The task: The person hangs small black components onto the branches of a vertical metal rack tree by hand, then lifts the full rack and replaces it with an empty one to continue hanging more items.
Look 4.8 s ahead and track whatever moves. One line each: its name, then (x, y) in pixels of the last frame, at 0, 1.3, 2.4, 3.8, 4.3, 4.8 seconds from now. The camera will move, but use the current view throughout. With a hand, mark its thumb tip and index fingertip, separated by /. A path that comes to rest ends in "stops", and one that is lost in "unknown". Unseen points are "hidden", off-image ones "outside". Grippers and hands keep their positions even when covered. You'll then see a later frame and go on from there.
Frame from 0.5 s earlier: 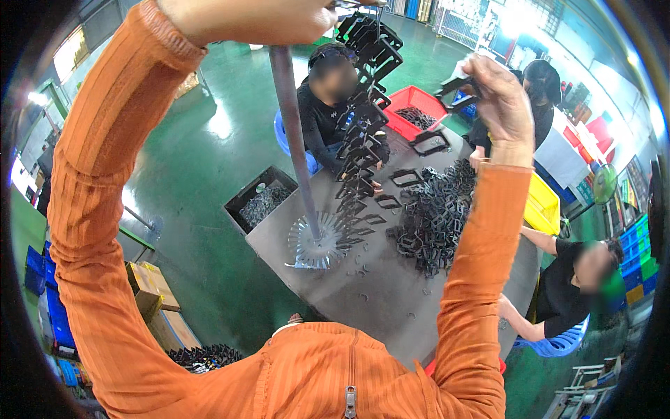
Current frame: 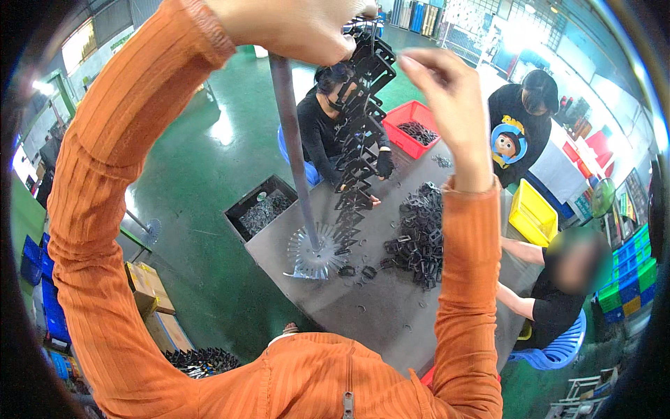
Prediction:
metal rack tree with spoked discs: (290, 131) (292, 134) (296, 161) hidden hidden (309, 148)
black frame-shaped component: hidden (367, 69) (427, 85) hidden hidden hidden
left hand: (337, 35)/(370, 19) (309, 36)/(342, 26) (314, 30)/(347, 18) unknown
right hand: (402, 64)/(405, 59) (365, 48)/(358, 44) (436, 44)/(428, 39) (483, 68)/(478, 71) unknown

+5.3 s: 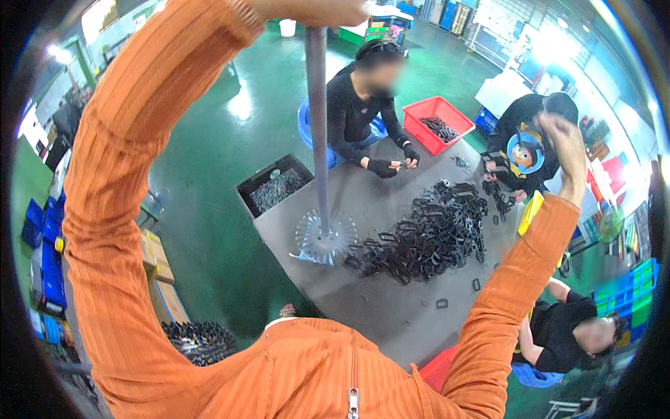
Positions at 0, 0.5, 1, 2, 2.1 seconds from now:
metal rack tree with spoked discs: (318, 131) (314, 168) (266, 90) (140, 162) (137, 164)
left hand: outside (412, 30)/(411, 16) (312, 225)/(337, 207) (139, 163)/(141, 141) (138, 166)/(140, 141)
right hand: (540, 123)/(540, 123) (354, 66)/(359, 40) outside (122, 152)/(120, 148) (119, 154)/(117, 149)

